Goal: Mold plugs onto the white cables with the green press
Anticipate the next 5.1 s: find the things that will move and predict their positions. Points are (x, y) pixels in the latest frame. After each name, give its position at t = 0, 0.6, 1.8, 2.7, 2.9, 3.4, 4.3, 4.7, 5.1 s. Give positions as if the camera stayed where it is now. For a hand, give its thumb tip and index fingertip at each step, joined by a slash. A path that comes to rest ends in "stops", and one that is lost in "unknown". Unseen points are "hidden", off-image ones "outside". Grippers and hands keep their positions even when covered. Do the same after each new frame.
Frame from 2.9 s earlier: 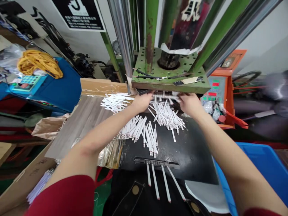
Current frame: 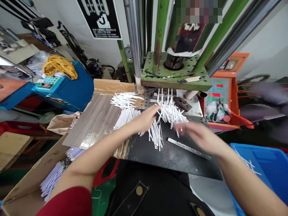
slotted metal jig bar: (189, 149) (189, 149) (176, 159) (175, 157) (178, 158) (176, 158) (176, 157) (171, 156) (167, 155)
bunch of white cables: hidden hidden hidden (188, 156) (187, 161) (184, 167) (178, 167) (172, 164) (172, 165)
left hand: (151, 119)/(159, 111) (127, 159)/(131, 158) (129, 117)/(128, 119) (167, 155)/(169, 158) (169, 156)/(171, 161) (168, 152)/(173, 154) (161, 152)/(163, 153) (161, 155)/(163, 159) (145, 142)/(147, 141)
right hand: (188, 132)/(175, 127) (197, 170)/(193, 166) (178, 160)/(179, 156) (186, 157)/(185, 158) (187, 160)/(185, 161) (189, 163)/(183, 164) (190, 164)/(188, 155) (185, 159)/(182, 156) (164, 143)/(164, 134)

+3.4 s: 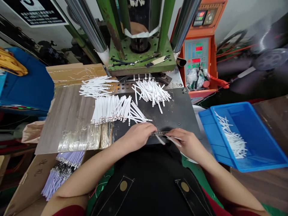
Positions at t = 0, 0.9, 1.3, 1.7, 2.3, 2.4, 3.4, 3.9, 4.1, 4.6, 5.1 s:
slotted metal jig bar: (160, 133) (160, 133) (156, 133) (152, 133) stops
slotted metal jig bar: hidden hidden hidden hidden hidden hidden hidden (147, 74) (157, 106) (152, 119) (161, 121)
bunch of white cables: (142, 78) (142, 78) (142, 78) (142, 78) (142, 78) (142, 78) (144, 82) (146, 84) (168, 110) (159, 124) (162, 105)
bunch of white cables: (166, 140) (160, 142) (155, 141) stops
left hand: (152, 131)/(157, 131) (144, 132)/(145, 133) (145, 135)/(147, 138) (126, 127)/(129, 125) (137, 126)/(136, 115) (138, 128)/(137, 114) unknown
right hand: (171, 135)/(166, 137) (173, 135)/(171, 128) (168, 133)/(165, 130) (147, 123)/(146, 114) (142, 116)/(140, 114) (142, 116)/(140, 114) unknown

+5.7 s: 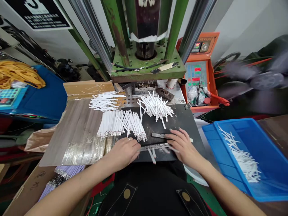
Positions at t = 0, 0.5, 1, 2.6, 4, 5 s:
slotted metal jig bar: (155, 147) (150, 111) (147, 86) hidden hidden hidden
slotted metal jig bar: (169, 137) (169, 137) (169, 137) (169, 137) (169, 137) (166, 148)
bunch of white cables: (158, 153) (151, 117) (146, 93) stops
bunch of white cables: hidden hidden hidden hidden (147, 124) (177, 138)

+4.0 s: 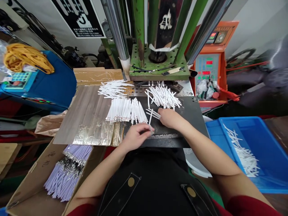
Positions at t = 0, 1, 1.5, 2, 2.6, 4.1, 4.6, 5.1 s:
slotted metal jig bar: hidden hidden hidden hidden hidden hidden (157, 78) (176, 127)
slotted metal jig bar: (163, 136) (173, 135) (166, 135) (164, 136) (167, 135) stops
bunch of white cables: (156, 85) (156, 85) (156, 85) (156, 85) (156, 85) hidden (157, 87) (198, 106)
bunch of white cables: (153, 114) (185, 126) (174, 128) (165, 144) (165, 143) (171, 144) stops
left hand: (150, 131)/(150, 130) (159, 138)/(164, 138) (159, 130)/(163, 131) (155, 138)/(160, 139) (152, 133)/(156, 131) unknown
right hand: (163, 117)/(160, 116) (179, 133)/(179, 133) (175, 131)/(173, 132) (174, 137)/(167, 139) (183, 134)/(179, 134) unknown

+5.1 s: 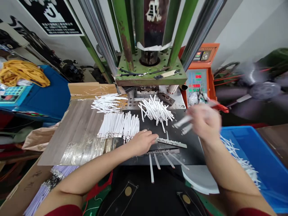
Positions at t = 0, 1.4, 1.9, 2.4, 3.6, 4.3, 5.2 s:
slotted metal jig bar: (169, 142) (169, 144) (169, 144) (169, 144) (169, 144) (147, 153) (152, 152)
slotted metal jig bar: (162, 151) (148, 93) (149, 92) hidden hidden hidden hidden
bunch of white cables: (164, 163) (148, 97) stops
right hand: (181, 109)/(173, 114) (159, 85)/(154, 81) (155, 93)/(150, 88) (166, 105)/(155, 99) (182, 166)/(181, 168) (154, 149)/(157, 146) (162, 136)/(163, 137)

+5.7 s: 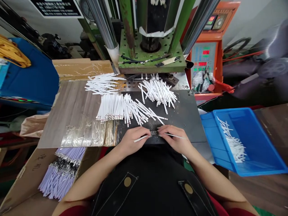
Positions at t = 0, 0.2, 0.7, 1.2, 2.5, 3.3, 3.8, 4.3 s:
slotted metal jig bar: (154, 133) (156, 133) (161, 132) (161, 133) (157, 132) (153, 133) stops
bunch of white cables: (150, 77) (150, 77) (150, 77) (150, 77) (150, 77) (150, 77) (162, 88) (177, 102)
left hand: (149, 135)/(151, 137) (149, 135)/(151, 137) (147, 133)/(151, 137) (162, 122)/(163, 123) (144, 134)/(148, 137) (130, 123)/(136, 115) unknown
right hand: (163, 134)/(161, 136) (161, 134)/(160, 137) (165, 122)/(161, 118) (178, 127)/(177, 128) (166, 120)/(160, 119) (166, 101)/(162, 97) unknown

